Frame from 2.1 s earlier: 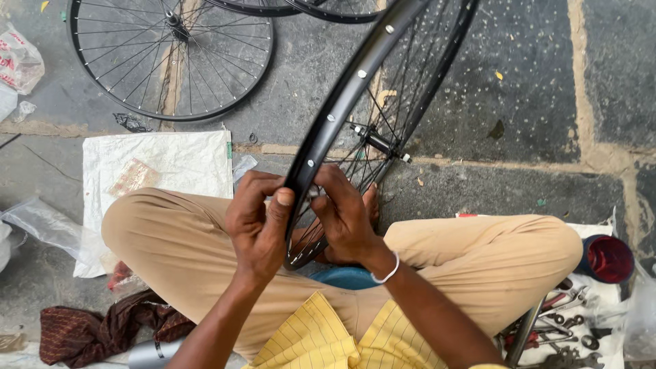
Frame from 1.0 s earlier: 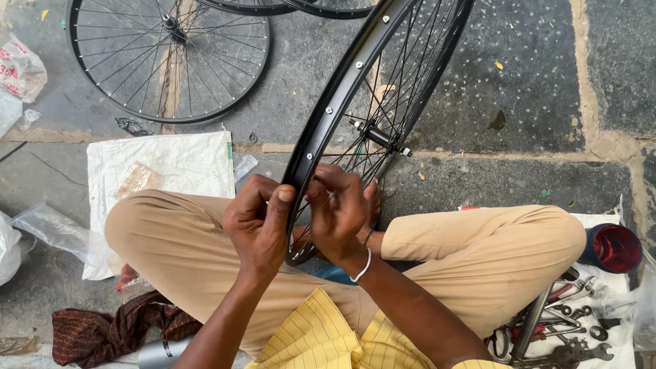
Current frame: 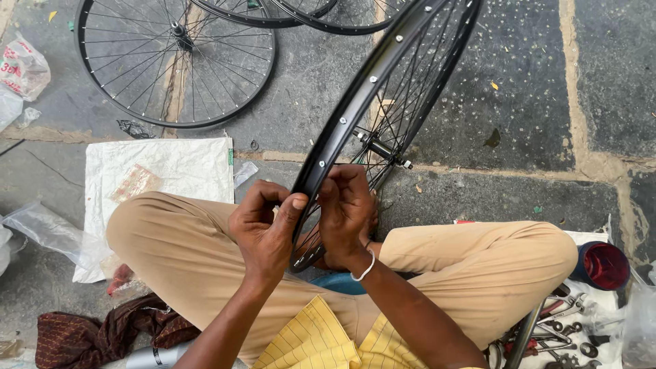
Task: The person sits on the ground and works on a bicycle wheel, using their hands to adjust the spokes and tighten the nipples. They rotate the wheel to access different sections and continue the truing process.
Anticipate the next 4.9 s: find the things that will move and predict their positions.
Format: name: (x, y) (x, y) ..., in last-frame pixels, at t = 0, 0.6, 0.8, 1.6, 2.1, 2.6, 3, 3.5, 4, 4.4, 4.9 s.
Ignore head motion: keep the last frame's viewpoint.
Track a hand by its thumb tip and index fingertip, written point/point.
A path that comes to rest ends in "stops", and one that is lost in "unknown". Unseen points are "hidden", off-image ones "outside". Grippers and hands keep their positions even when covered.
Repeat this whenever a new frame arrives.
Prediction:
black spoked bicycle wheel: (378, 146) (377, 147) (377, 145) (369, 151) (372, 154) (373, 154) (369, 153) (365, 149) stops
small round metal spoke key: (319, 196) (324, 198) (328, 194) (310, 194) (330, 200) (308, 212) (306, 196) (298, 191) (308, 197) (310, 195) (302, 185)
left hand: (296, 194)/(292, 205) (292, 194)/(294, 207) (295, 191)/(291, 206) (260, 182)/(277, 179) (293, 169)/(287, 183) (289, 189)/(282, 200) (284, 185)/(289, 184) (280, 179)/(272, 203) (279, 183)/(274, 207) (277, 187)/(277, 195) (273, 179)/(277, 204)
right hand: (327, 181)/(326, 176) (318, 199)/(313, 183) (316, 196)/(323, 177) (307, 199)/(303, 182) (316, 209)/(334, 194) (302, 216)/(311, 190) (298, 208)/(305, 182) (300, 171)/(314, 198) (308, 207)/(311, 180) (299, 212)/(300, 201) (308, 177)/(301, 185)

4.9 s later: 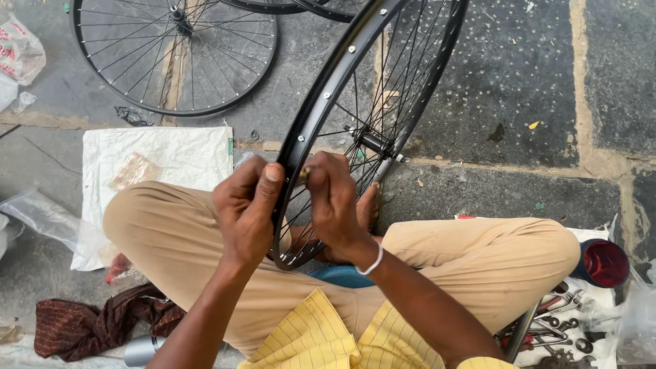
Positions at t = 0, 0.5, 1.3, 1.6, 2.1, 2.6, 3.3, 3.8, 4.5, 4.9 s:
black spoked bicycle wheel: (370, 139) (366, 139) (361, 142) (371, 143) (373, 141) (389, 141) (391, 141) (391, 140) (389, 140) (380, 138)
small round metal spoke key: (305, 174) (314, 178) (329, 178) (328, 170) (314, 179) (318, 178) (316, 185) (315, 184) (316, 179) (310, 164)
left hand: (276, 167)/(279, 193) (282, 166)/(285, 170) (294, 173)/(298, 188) (296, 167)/(285, 196) (287, 166)/(290, 170) (289, 169)/(287, 192) (296, 172)/(296, 178) (291, 171)/(291, 185) (290, 175)/(285, 202) (282, 127)/(275, 162)
right hand: (311, 167)/(304, 175) (313, 182)/(319, 165) (323, 185)/(321, 168) (328, 165)/(322, 174) (307, 189)/(325, 175) (322, 190)/(328, 167) (315, 183)/(318, 167) (322, 170)/(321, 163) (317, 186)/(318, 167) (311, 180)/(316, 163)

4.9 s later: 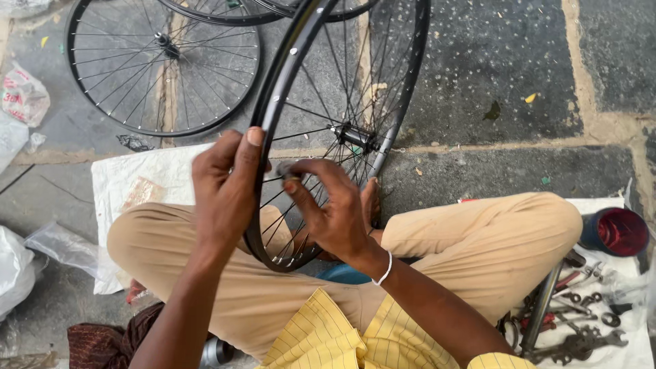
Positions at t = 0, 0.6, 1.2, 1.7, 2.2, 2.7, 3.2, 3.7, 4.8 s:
small round metal spoke key: (287, 170) (280, 195) (277, 185) (285, 201) (280, 186) (283, 185) (287, 184) hidden (298, 192)
left hand: (252, 138)/(255, 173) (251, 196)/(251, 185) (252, 195)/(262, 200) (255, 196)/(263, 212) (250, 185)/(256, 198) (257, 184)/(269, 202) (254, 184)/(276, 199) (271, 186)/(272, 206) (272, 192)/(282, 207)
right hand: (290, 185)/(294, 168) (276, 210)/(283, 187) (273, 190)/(271, 181) (287, 203)/(282, 175) (284, 194)/(299, 187) (281, 184)/(270, 173) (283, 195)/(285, 169) (284, 198)/(293, 169) (294, 202)/(294, 178)

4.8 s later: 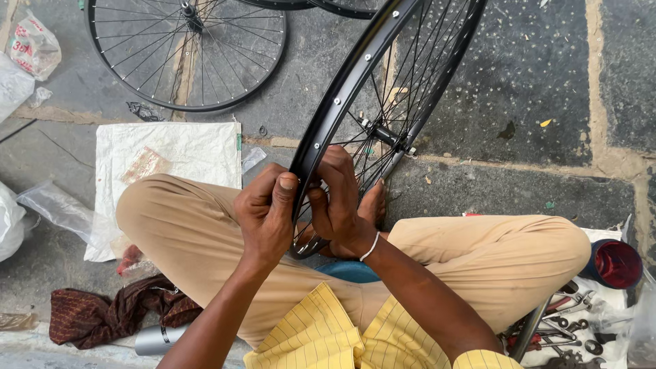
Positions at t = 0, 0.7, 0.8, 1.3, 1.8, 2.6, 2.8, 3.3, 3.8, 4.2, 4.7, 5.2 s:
small round metal spoke key: (315, 181) (312, 177) (315, 180) (318, 179) (320, 182) (307, 175) (314, 181) (314, 169) (334, 173) (309, 175) (325, 171) (322, 176)
left hand: (290, 178)/(294, 195) (292, 176)/(297, 185) (295, 182)/(301, 191) (294, 145)/(296, 162) (295, 175)/(283, 198) (288, 171)/(289, 189) (289, 172)/(289, 191) (293, 161)/(299, 179) (307, 166)/(311, 185) (289, 165)/(285, 165) (300, 165)/(306, 169) (295, 168)/(300, 186)
right hand: (310, 191)/(312, 166) (309, 181)/(311, 157) (309, 195)/(313, 166) (316, 191)/(324, 174) (312, 193)/(333, 169) (307, 161)/(305, 172) (303, 156)/(308, 181) (331, 153)/(326, 143) (327, 176)/(327, 156) (309, 157)/(303, 160) (318, 167)/(318, 157) (309, 189)/(325, 155)

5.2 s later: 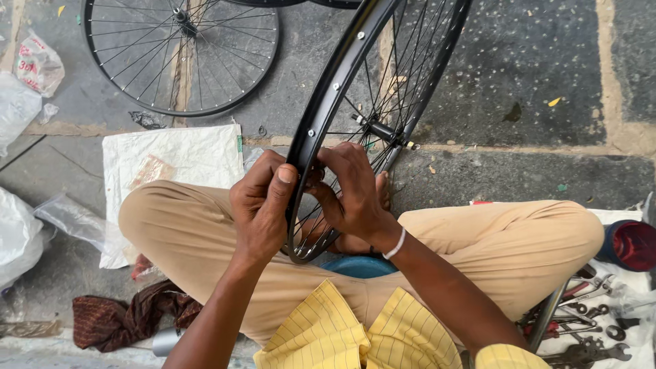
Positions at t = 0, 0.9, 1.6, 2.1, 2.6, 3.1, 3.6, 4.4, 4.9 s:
small round metal spoke key: (315, 174) (304, 159) (315, 161) (309, 164) (302, 171) (293, 165) (304, 189) (289, 191) (294, 192)
left hand: (285, 169)/(294, 186) (274, 159)/(281, 173) (284, 165)/(289, 182) (282, 167)/(293, 180) (270, 165)/(271, 159) (269, 128)/(262, 164) (270, 193)/(270, 192) (269, 192)/(281, 199) (267, 190)/(283, 198)
right hand: (302, 189)/(315, 152) (296, 166)/(299, 150) (315, 162)/(321, 140) (310, 177)/(317, 145) (299, 183)/(296, 165) (291, 185)/(303, 165) (300, 206)/(304, 179) (286, 188)/(288, 177) (290, 193)/(293, 173)

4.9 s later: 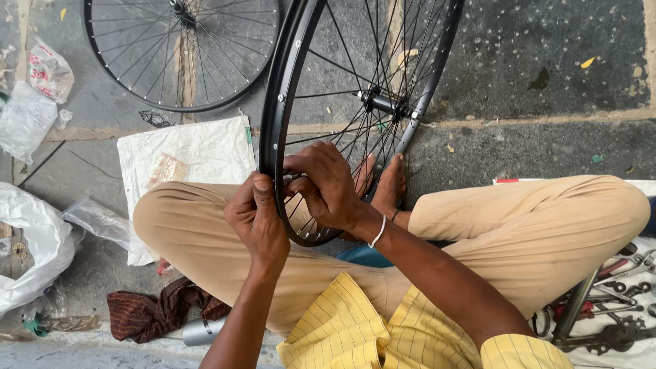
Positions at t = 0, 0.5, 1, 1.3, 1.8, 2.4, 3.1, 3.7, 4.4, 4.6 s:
left hand: (260, 181)/(280, 188) (259, 177)/(274, 191) (263, 177)/(285, 184) (271, 182)/(288, 190) (272, 182)/(284, 194) (267, 183)/(277, 168) (249, 172)/(257, 169) (259, 172)/(262, 172) (255, 169)/(275, 186) (255, 166)/(275, 183)
right hand: (287, 183)/(288, 162) (286, 178)/(289, 157) (292, 174)/(290, 157) (294, 190)/(302, 165) (301, 176)/(308, 156) (285, 182)/(285, 153) (285, 192)/(285, 172) (290, 193)/(299, 156) (281, 185)/(290, 152) (284, 179)/(290, 155)

